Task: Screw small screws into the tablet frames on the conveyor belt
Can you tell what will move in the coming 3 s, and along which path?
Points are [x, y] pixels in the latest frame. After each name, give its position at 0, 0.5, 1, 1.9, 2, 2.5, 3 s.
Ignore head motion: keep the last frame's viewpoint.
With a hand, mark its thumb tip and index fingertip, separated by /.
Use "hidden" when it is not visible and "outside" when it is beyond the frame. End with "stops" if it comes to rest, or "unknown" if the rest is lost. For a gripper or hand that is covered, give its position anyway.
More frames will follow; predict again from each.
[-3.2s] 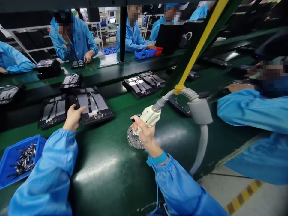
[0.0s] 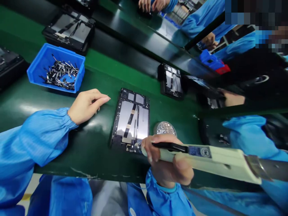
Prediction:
cream electric screwdriver: [207, 160] [198, 160] [211, 141] [223, 123] [222, 123] [215, 120] [236, 122]
small thin black and silver part: [109, 98] [148, 125] [141, 128] [125, 84] [124, 84] [122, 83] [123, 87]
left hand: [107, 99]/[109, 102] [141, 125]/[144, 125] [137, 127]/[140, 127] [125, 86]/[121, 82] [124, 86]/[121, 83] [122, 85]/[120, 82] [121, 87]/[119, 88]
right hand: [178, 159]/[155, 141] [169, 159]/[150, 147] unknown

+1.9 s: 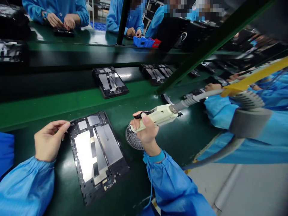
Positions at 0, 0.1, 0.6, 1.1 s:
cream electric screwdriver: [157, 117] [156, 117] [152, 116] [145, 132]
left hand: [72, 125]/[67, 123] [71, 125]/[67, 123] [70, 125]/[66, 122] [73, 123]/[73, 125]
right hand: [143, 114]/[135, 116] [142, 115]/[136, 118] [137, 115]/[134, 121] [142, 129]/[127, 124]

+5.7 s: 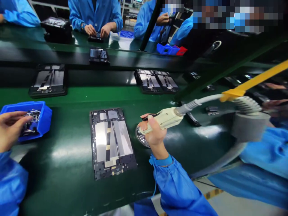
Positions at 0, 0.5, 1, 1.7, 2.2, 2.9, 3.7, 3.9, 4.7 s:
cream electric screwdriver: [164, 119] [164, 118] [161, 121] [137, 178] [141, 195] [175, 120] [171, 119] [183, 122] [106, 91]
small thin black and silver part: hidden hidden [63, 124] [98, 137] [127, 148] [112, 132] [95, 114] [93, 111] [101, 113]
right hand: [148, 115]/[145, 119] [151, 114]/[147, 121] [148, 116]/[145, 118] [124, 186]/[112, 170] [132, 202]/[115, 184] [162, 115]/[154, 118] [160, 114]/[152, 117] [170, 117]/[156, 116] [90, 90]/[92, 97]

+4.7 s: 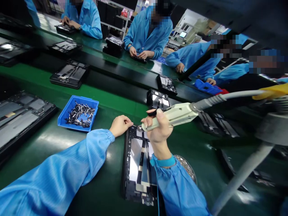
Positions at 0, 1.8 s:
cream electric screwdriver: [173, 116] [203, 126]
open black tablet frame: [140, 165] [139, 149]
left hand: [131, 124]/[130, 125] [127, 125]/[124, 126]
right hand: [158, 109]/[149, 113] [195, 117]/[171, 114]

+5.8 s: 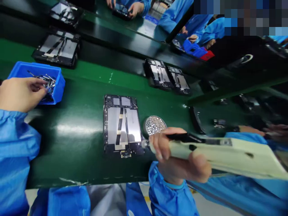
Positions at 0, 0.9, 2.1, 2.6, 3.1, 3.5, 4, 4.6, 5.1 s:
cream electric screwdriver: [216, 153] [177, 163] [200, 115] [196, 114] [213, 118] [197, 100] [130, 67] [123, 69] [189, 74]
right hand: [201, 150]/[169, 131] [150, 166]/[138, 160] [185, 106]/[172, 106] [182, 105]/[170, 107] [196, 108]/[178, 105] [173, 92]/[154, 92] [115, 62]/[110, 70] [108, 63]/[109, 77] [172, 61]/[149, 62]

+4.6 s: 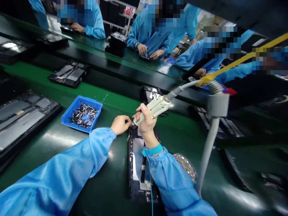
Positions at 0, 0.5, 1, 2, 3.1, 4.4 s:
cream electric screwdriver: [153, 109] [218, 131] outside [241, 170] [228, 166] outside
open black tablet frame: [142, 165] [142, 153] [122, 110] [99, 77] stops
open black tablet frame: [152, 94] [152, 94] [152, 94] [153, 91] [144, 151] [144, 151]
left hand: [130, 124]/[131, 125] [136, 153]/[126, 151] [119, 107]/[115, 99] [146, 88]/[141, 89] [87, 116]/[80, 115] [156, 160]/[159, 157]
right hand: [142, 104]/[139, 111] [202, 119]/[180, 112] outside/[283, 157] [233, 159]/[210, 157] [216, 153]/[201, 150] outside/[180, 197]

